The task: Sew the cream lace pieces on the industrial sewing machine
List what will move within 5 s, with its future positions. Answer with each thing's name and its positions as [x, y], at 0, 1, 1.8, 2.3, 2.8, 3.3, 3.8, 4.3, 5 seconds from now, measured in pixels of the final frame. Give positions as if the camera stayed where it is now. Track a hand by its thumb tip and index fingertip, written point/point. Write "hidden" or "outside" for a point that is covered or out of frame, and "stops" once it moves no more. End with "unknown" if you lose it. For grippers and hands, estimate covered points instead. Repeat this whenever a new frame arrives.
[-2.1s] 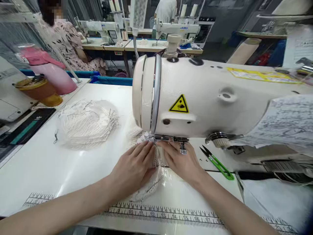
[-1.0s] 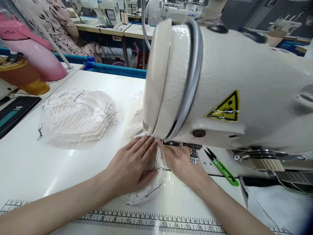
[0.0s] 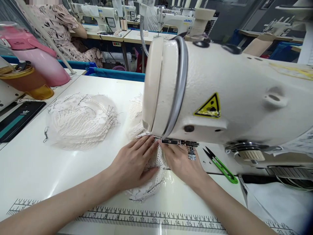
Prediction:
cream lace piece: [149, 168] [150, 155] [148, 144] [147, 143] [147, 142] [142, 140] [141, 139] [142, 136] [143, 135]
left hand: [158, 167]/[158, 143] [155, 175]/[153, 168] [150, 166]/[156, 161] [151, 165]/[156, 160] [152, 163]/[158, 158] [144, 158]/[150, 156] [146, 155]/[150, 152] [151, 158]/[156, 145] [153, 157]/[158, 143]
right hand: [170, 152]/[161, 141] [166, 168]/[162, 168] [162, 164]/[158, 164] [163, 162]/[160, 162] [164, 158]/[159, 158] [158, 160]/[150, 161] [160, 156]/[152, 156] [163, 153]/[156, 150] [166, 150]/[156, 144]

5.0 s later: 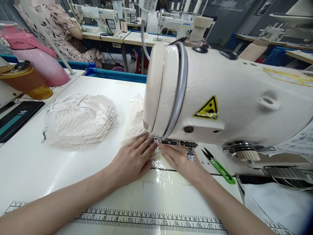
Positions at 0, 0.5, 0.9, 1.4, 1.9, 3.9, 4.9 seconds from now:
left hand: [152, 158]/[157, 144] [152, 157]/[154, 151] [148, 153]/[152, 150] [143, 154]/[153, 146] [142, 154]/[152, 146] [149, 157]/[158, 147] [147, 155]/[156, 146]
right hand: [165, 150]/[156, 145] [165, 151]/[157, 146] [157, 153]/[153, 147] [159, 155]/[152, 157] [161, 154]/[153, 154] [171, 149]/[160, 145] [160, 156]/[152, 155]

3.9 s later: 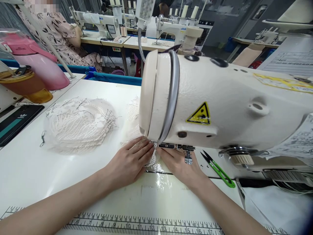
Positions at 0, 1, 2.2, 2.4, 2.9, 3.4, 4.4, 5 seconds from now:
cream lace piece: [142, 139] [139, 136] [138, 136] [138, 135] [139, 135] [140, 134] [137, 132] [136, 129]
left hand: [147, 161]/[156, 150] [145, 158]/[154, 149] [144, 159]/[152, 148] [144, 158]/[152, 148] [144, 158]/[153, 147] [147, 157]/[153, 145] [147, 156]/[151, 145] [145, 155]/[151, 143]
right hand: [169, 152]/[158, 148] [159, 160]/[150, 158] [154, 160]/[153, 154] [155, 159]/[153, 154] [157, 156]/[157, 149] [158, 154]/[159, 146] [154, 157]/[153, 146] [158, 153]/[161, 152]

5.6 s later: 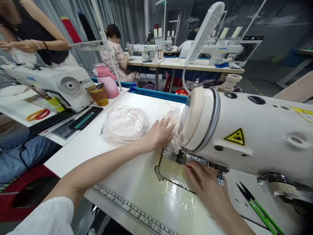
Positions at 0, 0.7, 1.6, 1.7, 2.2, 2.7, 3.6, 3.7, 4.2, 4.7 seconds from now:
cream lace piece: [125, 124] [164, 182] [166, 180] [166, 179] [166, 178] [167, 171] [172, 164] [172, 164] [169, 164] [168, 162]
left hand: [171, 133]/[175, 126] [168, 210]/[174, 209] [174, 169]/[181, 160] [174, 167]/[182, 159] [173, 167]/[182, 160] [161, 222]/[175, 194] [171, 165]/[173, 171] [171, 164]/[176, 169] [166, 170]/[180, 163] [167, 171]/[180, 161]
right hand: [188, 168]/[186, 165] [189, 168]/[185, 163] [193, 172]/[180, 168] [193, 172]/[181, 167] [191, 173]/[181, 167] [201, 175]/[184, 167] [189, 175]/[180, 171] [190, 174]/[181, 173] [186, 174]/[179, 174] [186, 173]/[177, 171]

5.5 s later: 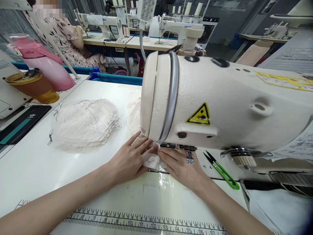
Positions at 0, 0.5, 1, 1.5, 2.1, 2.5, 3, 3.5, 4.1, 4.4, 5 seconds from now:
cream lace piece: [149, 150] [148, 150] [145, 150] [147, 148] [149, 146] [149, 145] [149, 144] [149, 145] [145, 148] stops
left hand: [150, 161]/[157, 146] [144, 160]/[154, 153] [142, 155]/[153, 150] [146, 159]/[152, 148] [149, 161]/[153, 148] [150, 160]/[155, 148] [149, 160]/[157, 153] [146, 156]/[151, 155] [145, 159]/[139, 166] [146, 165]/[153, 154] [141, 165]/[156, 151]
right hand: [167, 156]/[160, 153] [164, 158]/[155, 155] [159, 160]/[153, 162] [162, 158]/[156, 157] [163, 156]/[159, 153] [165, 152]/[160, 149] [166, 152]/[161, 147] [164, 155]/[155, 153] [152, 166]/[151, 171] [152, 170]/[148, 172] [152, 170]/[147, 172]

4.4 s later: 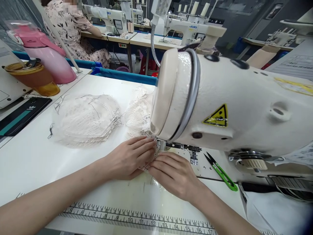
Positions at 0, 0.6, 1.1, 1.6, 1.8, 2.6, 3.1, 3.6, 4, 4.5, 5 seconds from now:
cream lace piece: [149, 148] [148, 147] [147, 147] [149, 145] [150, 144] [147, 139] [144, 136] [142, 132] [142, 130] [142, 128] [141, 126]
left hand: [148, 163]/[156, 153] [143, 163]/[158, 150] [143, 160]/[158, 147] [148, 162]/[157, 147] [149, 162]/[157, 147] [152, 159]/[155, 155] [150, 155]/[154, 150] [152, 154]/[156, 147] [151, 154]/[156, 146] [152, 155]/[156, 146] [152, 151]/[155, 141]
right hand: [154, 168]/[150, 170] [154, 169]/[150, 171] [154, 167]/[150, 170] [164, 162]/[157, 165] [167, 160]/[160, 162] [164, 159]/[156, 161] [162, 157]/[155, 158] [163, 154]/[157, 151] [163, 150]/[159, 148] [168, 151]/[160, 146] [161, 156]/[157, 147]

